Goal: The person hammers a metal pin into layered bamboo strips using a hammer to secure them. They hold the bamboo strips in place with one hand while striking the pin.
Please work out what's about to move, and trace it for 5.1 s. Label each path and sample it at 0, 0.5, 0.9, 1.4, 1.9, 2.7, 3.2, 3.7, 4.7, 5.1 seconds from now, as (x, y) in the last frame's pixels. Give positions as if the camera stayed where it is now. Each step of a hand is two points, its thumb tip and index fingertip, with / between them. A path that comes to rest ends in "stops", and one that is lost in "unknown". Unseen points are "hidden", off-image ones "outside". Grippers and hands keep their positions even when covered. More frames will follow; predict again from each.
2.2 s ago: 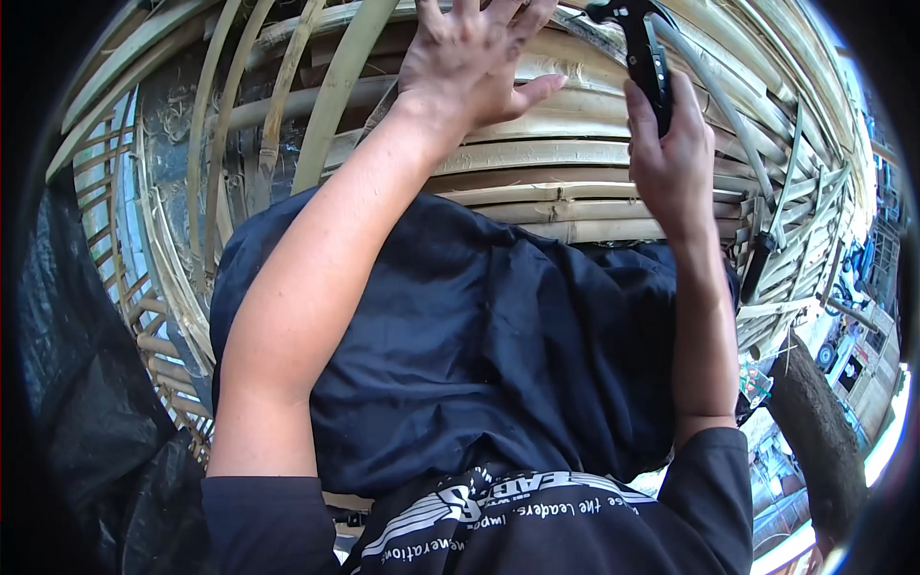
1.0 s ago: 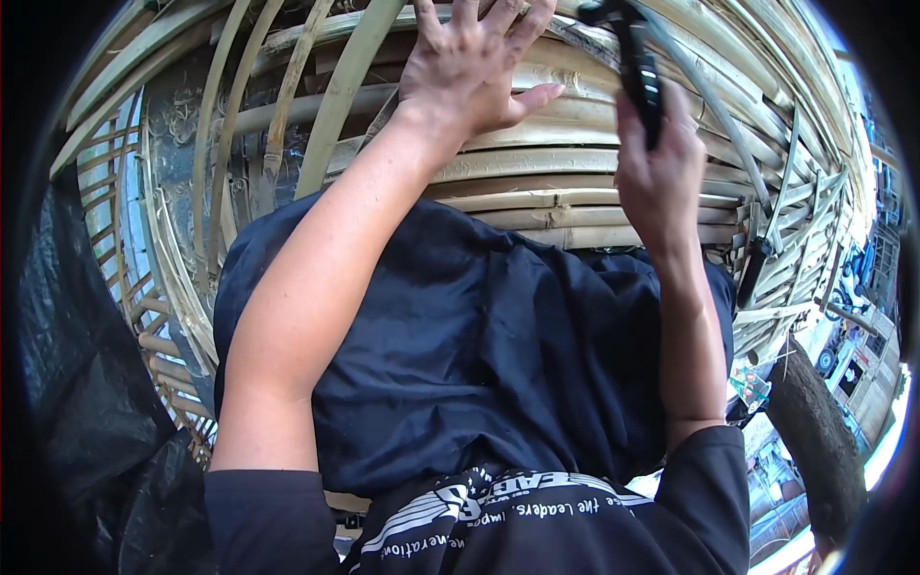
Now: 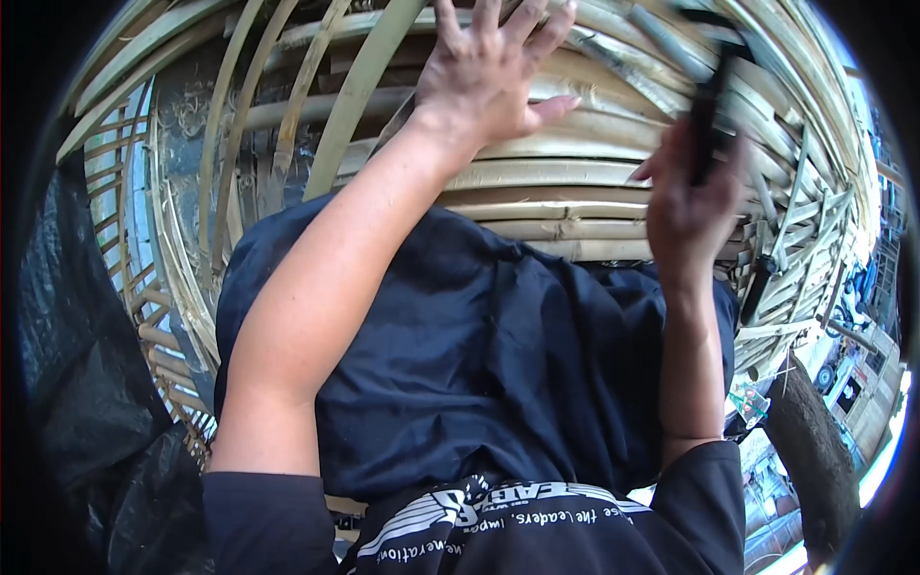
black claw hammer: (714, 89) (710, 88) (634, 72) (632, 69) (652, 68) (780, 143) (782, 138) (769, 121) (714, 94) (744, 97)
left hand: (577, 95)/outside (575, 96)/outside (569, 94)/outside (576, 99)/(567, 1) (576, 98)/(566, 1) (576, 86)/outside (576, 87)/outside (579, 94)/outside (576, 93)/outside (580, 96)/outside
right hand: (662, 106)/(673, 112) (653, 109)/(662, 101) (624, 99)/(633, 99) (620, 105)/(641, 107) (636, 103)/(655, 94) (670, 106)/(678, 104) (687, 101)/(688, 106) (694, 106)/(697, 112) (654, 99)/(677, 98) (671, 89)/(671, 97)

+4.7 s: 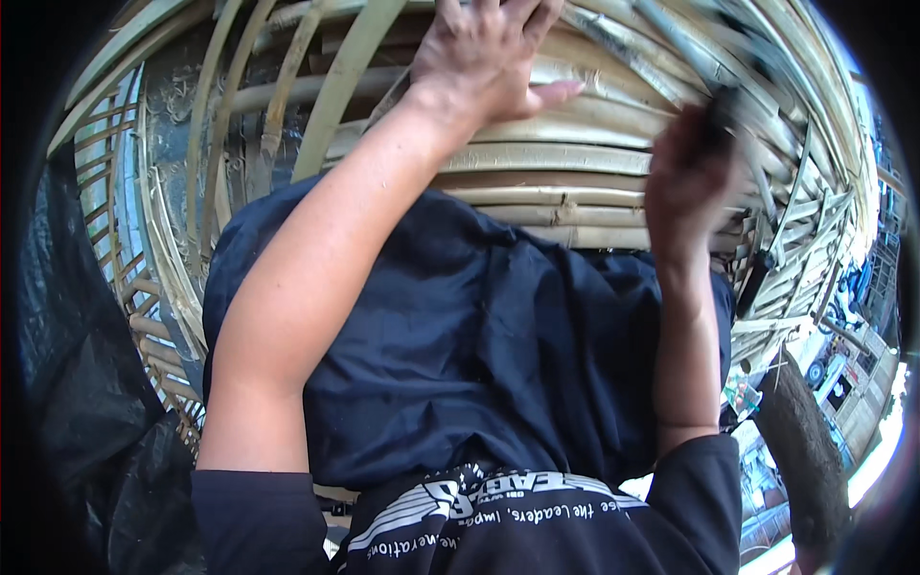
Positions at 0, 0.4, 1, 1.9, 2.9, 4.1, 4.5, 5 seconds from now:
black claw hammer: (726, 98) (757, 103) (639, 74) (742, 103) (659, 66) (646, 73) (801, 149) (839, 208)
right hand: (665, 98)/(688, 98) (683, 90)/(681, 97) (626, 108)/(639, 104) (667, 98)/(684, 104) (640, 106)/(653, 101) (645, 105)/(654, 101) (703, 104)/(703, 105) (735, 115)/(719, 126)

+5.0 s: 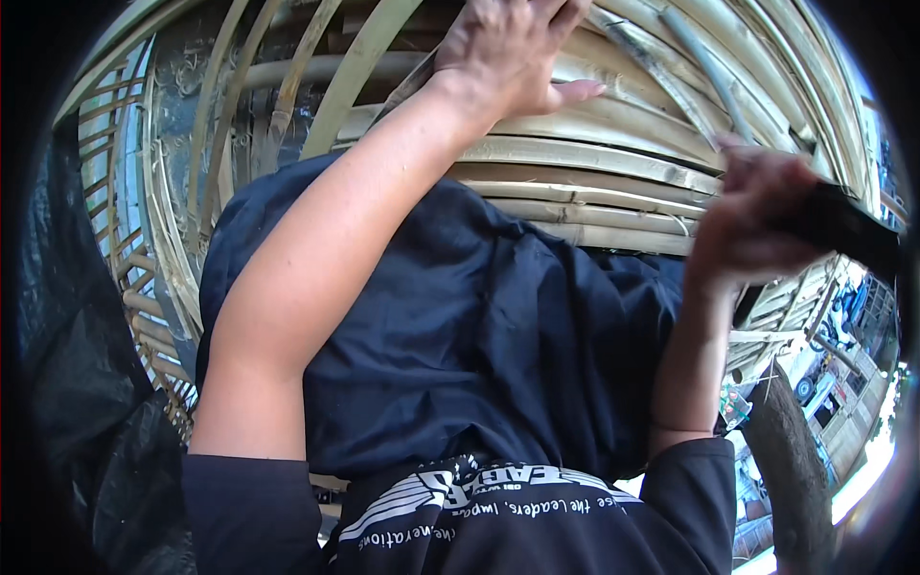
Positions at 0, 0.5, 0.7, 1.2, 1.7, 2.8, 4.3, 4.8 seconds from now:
black claw hammer: (841, 223) (816, 282) (746, 291) (739, 290) stops
left hand: (597, 89)/outside (599, 83)/outside (569, 58)/outside (551, 115)/(581, 21) (499, 129)/(480, 40) (455, 13)/(433, 1) (573, 62)/outside (588, 71)/outside
right hand: (747, 125)/(730, 134) (801, 281)/(790, 275) (757, 290)/(741, 290) (750, 285)/(741, 308) (752, 292)/(747, 304) (752, 297)/(748, 308) stops

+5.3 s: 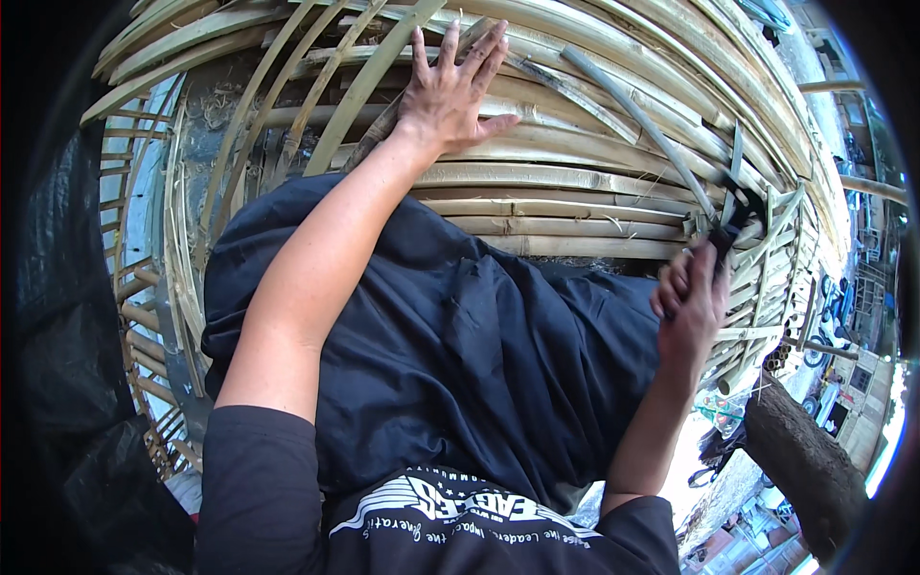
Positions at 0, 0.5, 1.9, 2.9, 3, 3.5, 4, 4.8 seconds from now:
black claw hammer: (726, 233) (576, 70) (592, 70) (561, 82) (572, 77) (560, 78) (550, 81) (561, 79)
right hand: (705, 244)/(694, 241) (566, 90)/(579, 92) (576, 93)/(592, 86) (549, 105)/(565, 98) (557, 99)/(573, 94) (545, 106)/(562, 100) (539, 101)/(555, 99) (548, 100)/(568, 106)

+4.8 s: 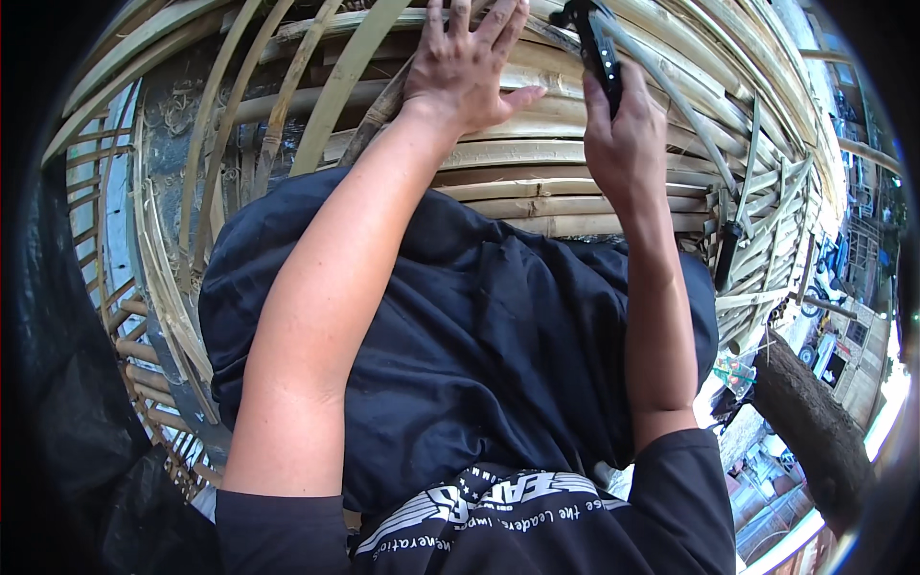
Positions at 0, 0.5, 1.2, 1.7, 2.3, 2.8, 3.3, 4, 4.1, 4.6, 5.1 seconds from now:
black claw hammer: (599, 47) (600, 45) (603, 52) (590, 54) (675, 76) (671, 59) (596, 30) (694, 48) (590, 53) (603, 54) (620, 60)
right hand: (587, 72)/(605, 77) (587, 78)/(598, 81) (601, 71)/(619, 76) (578, 80)/(594, 86) (634, 82)/(648, 90) (634, 61)/(641, 72) (582, 37)/(604, 36) (636, 60)/(643, 72) (581, 86)/(599, 94) (590, 76)/(606, 83) (592, 83)/(611, 81)

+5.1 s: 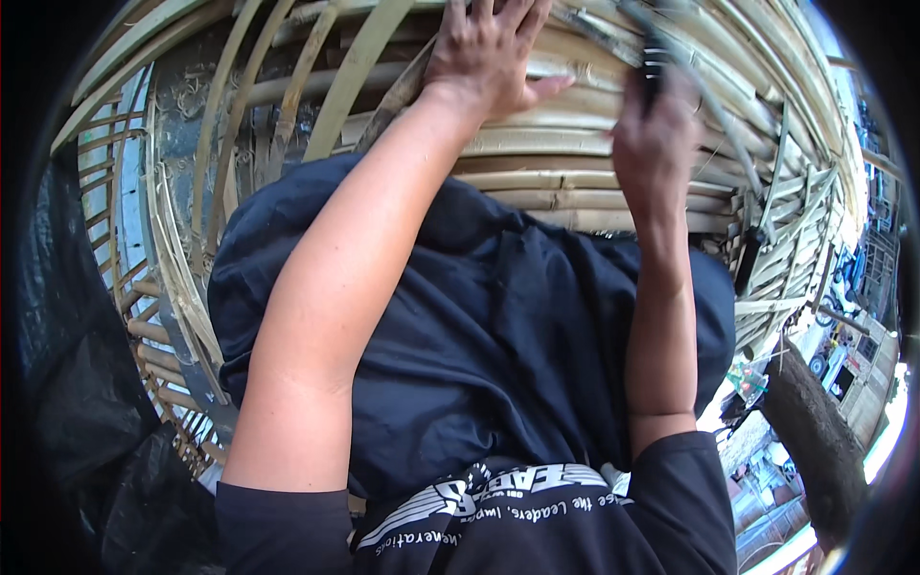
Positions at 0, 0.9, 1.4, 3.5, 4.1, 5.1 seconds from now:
black claw hammer: (653, 50) (700, 54) (689, 49) (739, 86) (608, 48) (623, 57)
right hand: (623, 72)/(643, 72) (655, 58)/(660, 67) (647, 61)/(651, 77) (665, 68)/(674, 76) (601, 86)/(614, 95) (619, 80)/(629, 92)

